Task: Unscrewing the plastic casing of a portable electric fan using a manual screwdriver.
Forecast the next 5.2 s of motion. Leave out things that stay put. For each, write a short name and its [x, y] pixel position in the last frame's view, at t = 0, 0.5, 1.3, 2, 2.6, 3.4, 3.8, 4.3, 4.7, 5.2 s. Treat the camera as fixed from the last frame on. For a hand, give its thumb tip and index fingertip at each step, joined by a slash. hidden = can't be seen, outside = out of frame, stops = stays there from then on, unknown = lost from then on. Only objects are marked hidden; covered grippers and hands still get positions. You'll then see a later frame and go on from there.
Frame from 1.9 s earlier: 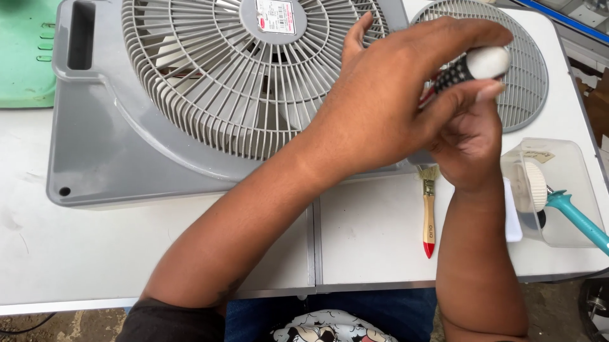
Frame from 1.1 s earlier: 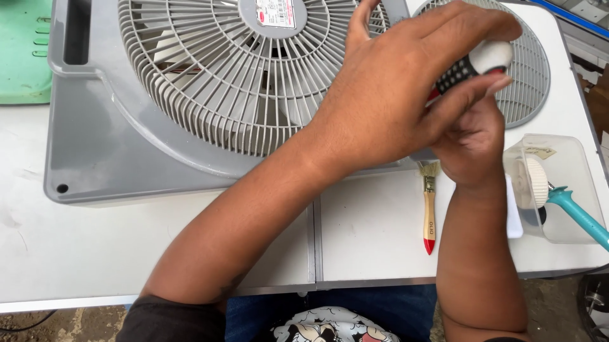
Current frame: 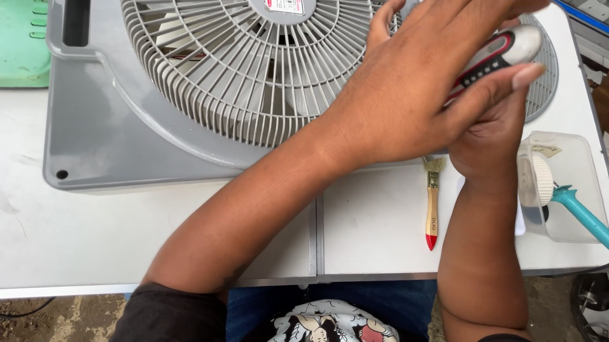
screwdriver with stars-and-stripes handle: [478, 66] [470, 61] [466, 56] [467, 68] [470, 69] [491, 67] [505, 69] [549, 74] [582, 84] outside
left hand: [525, 76]/outside [507, 63]/[520, 16] [501, 57]/[519, 13] [524, 70]/[508, 25] [504, 86]/[510, 26] [517, 86]/[523, 37] [532, 89]/[537, 35] unknown
right hand: [426, 112]/[462, 64] [432, 116]/[465, 54] [429, 117]/[489, 41] [433, 111]/[459, 59] [415, 121]/[438, 102] [448, 101]/[468, 117] [465, 101]/[478, 123] [529, 68]/[582, 45] [554, 77]/outside outside

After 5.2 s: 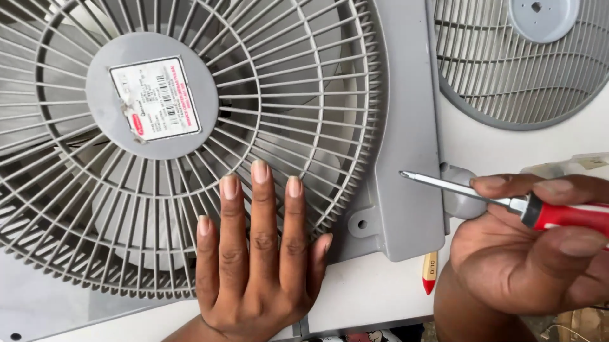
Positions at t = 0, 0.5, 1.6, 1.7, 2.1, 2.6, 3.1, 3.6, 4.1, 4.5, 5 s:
screwdriver with stars-and-stripes handle: [552, 213] [491, 250] [428, 148] [424, 157] [410, 171] [400, 148] [409, 156] [400, 150] [397, 161] [393, 161] [407, 160]
left hand: [329, 246]/[295, 178] [333, 223]/[300, 155] [334, 163]/[313, 114] [333, 162]/[312, 114] [334, 163]/[315, 117] [333, 164]/[312, 118] [336, 166]/[316, 120] stops
right hand: [595, 239]/[598, 200] [434, 262]/[476, 210] [387, 171]/[381, 158] [385, 175]/[380, 163] [382, 199]/[374, 174] [378, 149]/[389, 157] [400, 157]/[421, 151] [389, 138]/[427, 145] [393, 151]/[455, 175] [392, 166]/[434, 152] [395, 161]/[439, 160]

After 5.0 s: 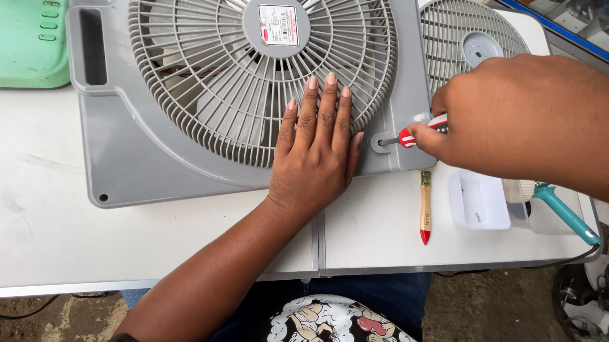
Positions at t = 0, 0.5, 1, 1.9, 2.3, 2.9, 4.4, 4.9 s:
screwdriver with stars-and-stripes handle: [423, 131] [416, 135] [420, 139] [432, 132] [433, 132] [433, 128] [432, 130] [442, 125]
right hand: [413, 131]/[451, 133] [464, 142]/[430, 141] [434, 155]/[418, 133] [439, 144]/[415, 81] [414, 134]/[439, 73] [433, 146]/[420, 79] [416, 133]/[441, 87] [430, 141]/[446, 106]

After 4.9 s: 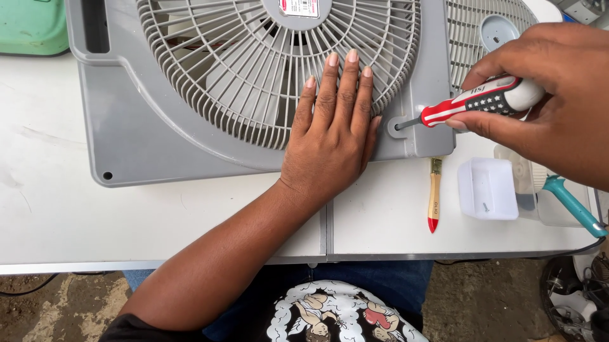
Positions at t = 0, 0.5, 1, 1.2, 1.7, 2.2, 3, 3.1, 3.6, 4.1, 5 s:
screwdriver with stars-and-stripes handle: [466, 106] [511, 85] [499, 96] [473, 106] [452, 111] [459, 112] [461, 111] [459, 114] [461, 110] stops
right hand: [451, 124]/[472, 87] [501, 105]/[524, 57] [486, 116]/[511, 71] [457, 123]/[479, 89] [431, 112]/[466, 89] [443, 106]/[484, 98] [463, 121]/[458, 71] [457, 133]/[453, 75] [442, 126]/[467, 65] [451, 107]/[482, 64] [470, 124]/[457, 108]

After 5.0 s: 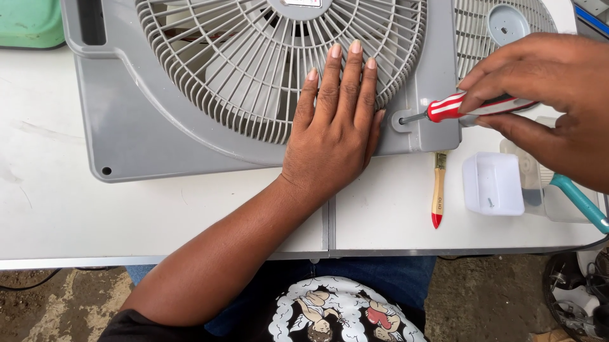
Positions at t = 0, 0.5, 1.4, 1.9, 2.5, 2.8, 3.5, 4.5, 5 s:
screwdriver with stars-and-stripes handle: [471, 105] [498, 94] [462, 108] [463, 110] [463, 108] [460, 102] [462, 115] [460, 109] [457, 103]
right hand: [477, 119]/[463, 103] [519, 111]/[501, 83] [444, 115]/[474, 84] [446, 152]/[453, 71] [468, 132]/[451, 74] [449, 118]/[466, 50] [449, 151]/[427, 66] [443, 150]/[446, 50] [437, 140]/[448, 43]

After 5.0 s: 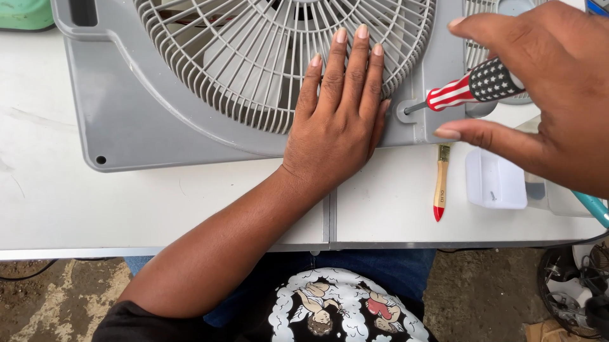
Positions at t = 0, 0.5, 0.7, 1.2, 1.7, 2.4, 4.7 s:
screwdriver with stars-and-stripes handle: [466, 90] [473, 94] [470, 101] [478, 98] [475, 90] [506, 84] hidden
left hand: [389, 100]/[378, 47] [390, 99]/[379, 47] [389, 101]/[378, 47] [390, 100]/[379, 46] [389, 100]/[379, 45] [391, 98]/[380, 45] [365, 102]/[371, 69]
right hand: [444, 130]/[459, 26] [452, 116]/[464, 22] [459, 94]/[474, 26] [459, 100]/[481, 23] [483, 111]/[468, 68] [530, 107]/[517, 56] unknown

